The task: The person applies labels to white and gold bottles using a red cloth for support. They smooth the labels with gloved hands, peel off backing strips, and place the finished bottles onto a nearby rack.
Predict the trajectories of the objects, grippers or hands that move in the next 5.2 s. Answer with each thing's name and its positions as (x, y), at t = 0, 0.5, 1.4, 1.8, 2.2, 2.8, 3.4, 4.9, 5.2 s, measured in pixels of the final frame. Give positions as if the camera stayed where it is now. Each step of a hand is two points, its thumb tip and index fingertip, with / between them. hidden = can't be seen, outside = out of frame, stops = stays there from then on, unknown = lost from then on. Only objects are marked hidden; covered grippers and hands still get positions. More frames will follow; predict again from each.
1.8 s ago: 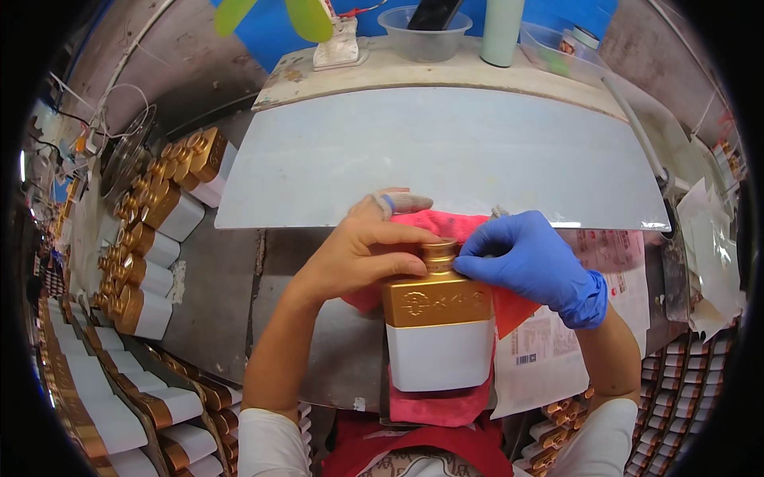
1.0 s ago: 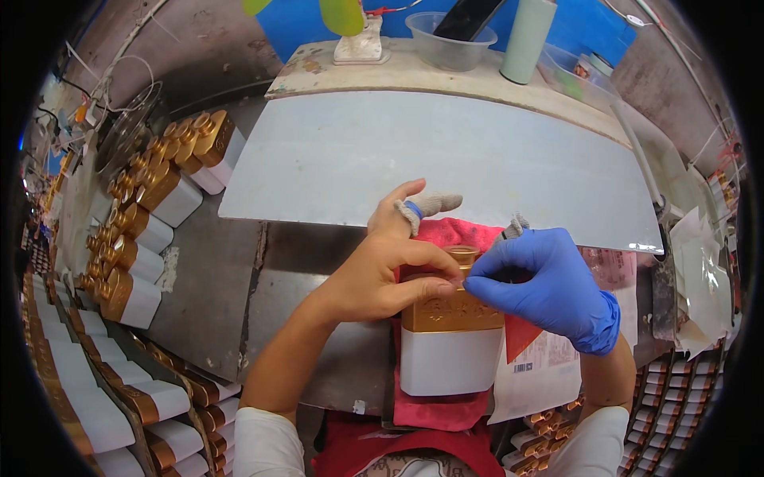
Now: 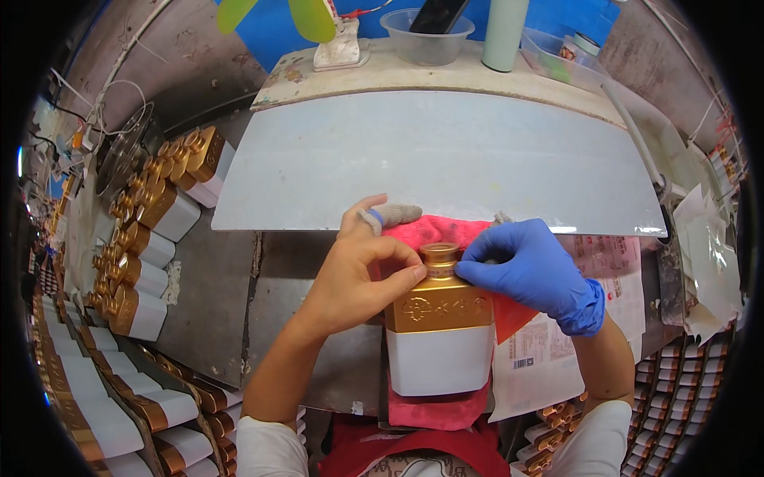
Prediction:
white and gold bottle: (441, 329) (441, 329) (441, 329) (439, 330) (437, 330) (435, 331) (449, 328) (442, 334) (431, 349)
red squeegee card: (511, 317) (510, 317) (516, 314) (516, 333) (516, 353) (514, 384) (527, 343) hidden hidden
left hand: (421, 273)/(417, 268) (420, 272)/(418, 266) (411, 273)/(408, 261) (422, 275)/(435, 243) (426, 275)/(436, 249) (405, 309)/(406, 252) (429, 289)/(415, 273) (476, 328)/(493, 280) (477, 335)/(491, 284)
right hand: (466, 267)/(468, 267) (464, 268)/(468, 267) (475, 262)/(478, 257) (480, 316)/(461, 260) (481, 320)/(469, 252) (507, 312)/(507, 240) (498, 287)/(446, 260) (486, 397)/(463, 387) (489, 382)/(467, 365)

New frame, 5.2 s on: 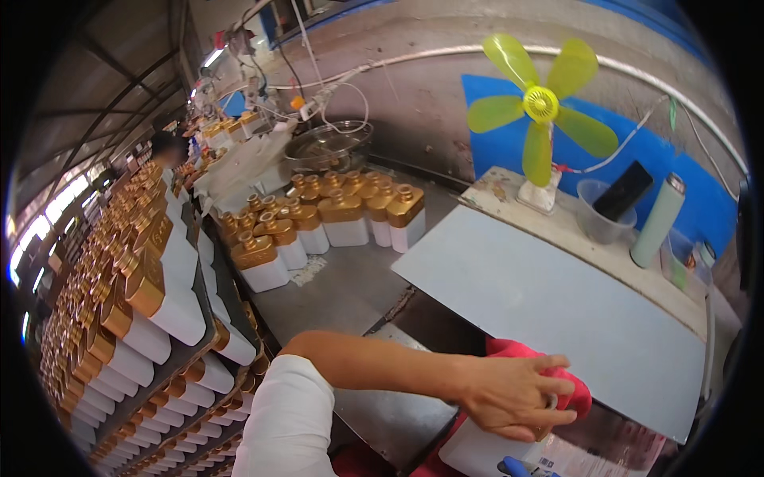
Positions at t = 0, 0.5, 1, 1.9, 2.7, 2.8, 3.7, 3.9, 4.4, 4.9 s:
white and gold bottle: (495, 435) (506, 428) (507, 441) (516, 423) (507, 428) stops
left hand: (530, 440)/(558, 413) (547, 434)/(555, 404) (538, 436)/(548, 389) (502, 387)/(507, 385) (431, 441)/(428, 385) (435, 435)/(428, 382) (438, 418)/(445, 388) (445, 424)/(452, 394) (475, 455)/(484, 395) (484, 439)/(479, 384)
right hand: outside/(502, 462) outside/(504, 464) outside/(516, 460) outside outside outside unknown

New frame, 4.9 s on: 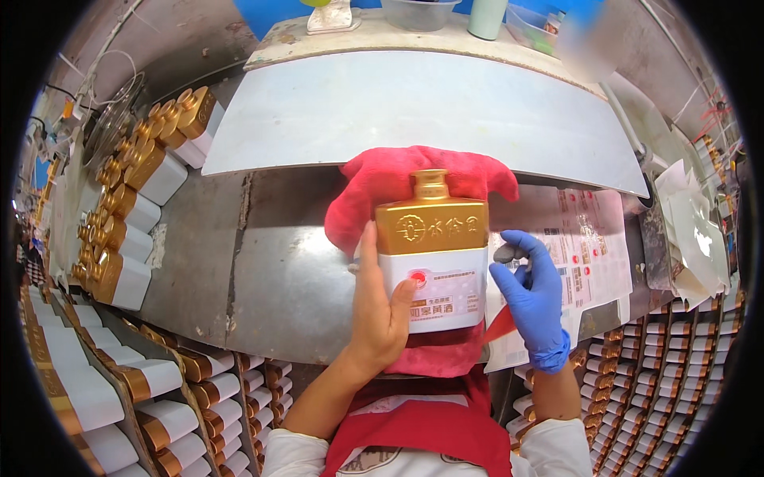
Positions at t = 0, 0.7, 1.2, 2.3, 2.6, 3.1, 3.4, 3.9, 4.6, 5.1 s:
red squeegee card: (501, 323) hidden hidden hidden hidden hidden (489, 345) hidden hidden (478, 337)
left hand: (419, 283)/(365, 229) (407, 288)/(363, 229) (432, 241)/(419, 175) (446, 249)/(404, 183) (437, 238)/(414, 176) (428, 240)/(403, 179) (380, 255)/(365, 196) (402, 290)/(366, 228) (415, 267)/(373, 213) (426, 275)/(376, 214)
right hand: (491, 271)/(504, 239) (472, 292)/(478, 255) (442, 304)/(464, 259) (462, 290)/(476, 253) (453, 291)/(473, 253) (454, 292)/(468, 253) (492, 277)/(475, 267) (463, 297)/(477, 262) (452, 284)/(473, 242) (449, 282)/(467, 247)

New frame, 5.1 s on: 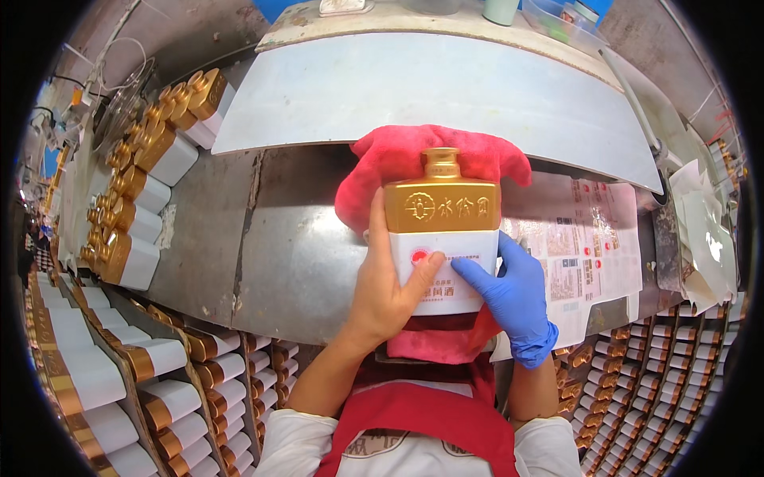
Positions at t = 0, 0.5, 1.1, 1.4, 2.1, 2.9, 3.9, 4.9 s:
red squeegee card: (485, 324) (490, 334) (485, 332) (482, 330) (487, 329) (487, 333) (507, 323) hidden
left hand: (434, 257)/(385, 193) (427, 244)/(381, 188) (418, 256)/(378, 195) (416, 254)/(379, 194) (420, 254)/(382, 192) (420, 253)/(371, 192) (373, 251)/(371, 207) (422, 281)/(380, 216)
right hand: (458, 265)/(477, 230) (464, 278)/(476, 242) (467, 273)/(476, 239) (470, 270)/(481, 235) (463, 270)/(476, 236) (461, 278)/(472, 241) (501, 253)/(487, 240) (460, 276)/(479, 235)

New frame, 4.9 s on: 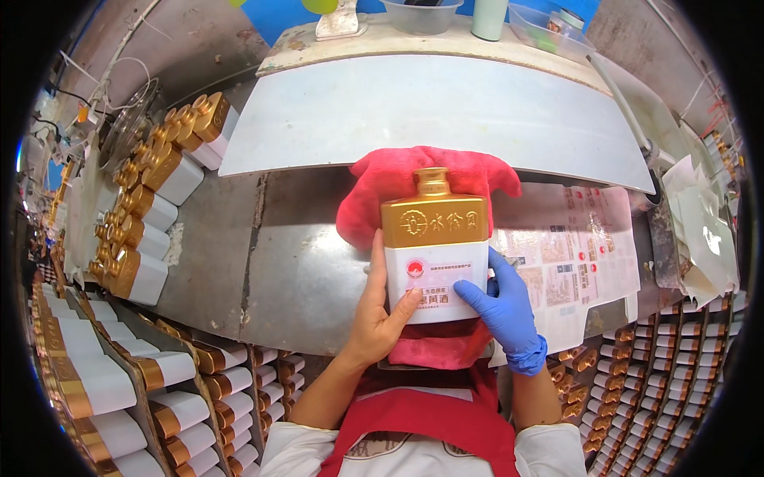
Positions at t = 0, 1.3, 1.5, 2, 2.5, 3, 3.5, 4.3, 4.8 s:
red squeegee card: hidden (467, 293) (464, 290) (461, 286) (461, 282) (460, 283) (446, 288) (410, 301) (466, 265)
left hand: (419, 292)/(379, 232) (436, 324)/(383, 245) (437, 326)/(381, 247) unknown
right hand: (456, 286)/(474, 247) (465, 304)/(481, 262) (463, 301)/(477, 261) (460, 297)/(468, 260) (458, 293)/(467, 256) (459, 291)/(471, 253) (459, 294)/(476, 255) (431, 320)/(412, 312) (491, 294)/(485, 293)

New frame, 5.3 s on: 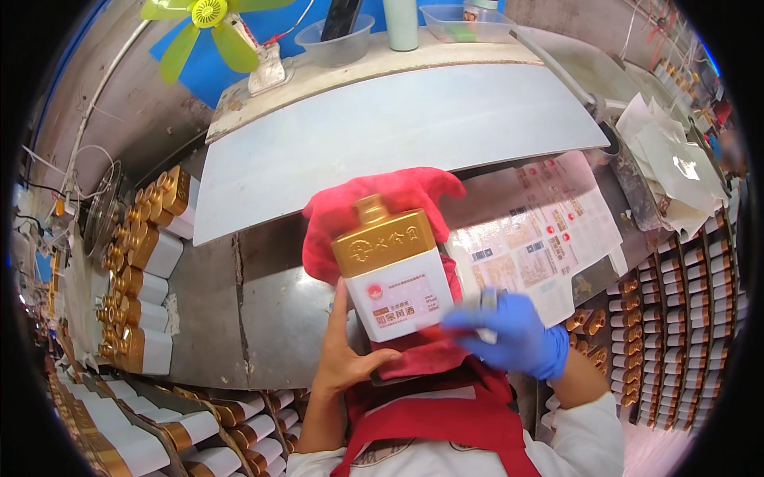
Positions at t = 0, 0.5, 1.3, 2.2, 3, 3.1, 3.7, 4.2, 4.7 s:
white and gold bottle: (392, 267) (388, 266) (382, 265) (640, 337) (599, 332) (598, 331) hidden hidden hidden
white and gold bottle: (184, 193) (184, 193) hidden hidden hidden hidden hidden (187, 202) (184, 266)
red squeegee card: (407, 278) (390, 280) (385, 211) (639, 347) (595, 344) (597, 349) hidden hidden (598, 303)
printed label with red logo: (401, 301) (401, 301) (385, 299) hidden hidden hidden hidden hidden hidden
right hand: (458, 328)/(448, 316) (421, 296)/(396, 287) (362, 201)/(372, 197) (647, 327)/(647, 331) (605, 332)/(603, 338) (608, 337)/(605, 342) (633, 311)/(627, 308) (609, 254)/(599, 254) (581, 265)/(568, 266)

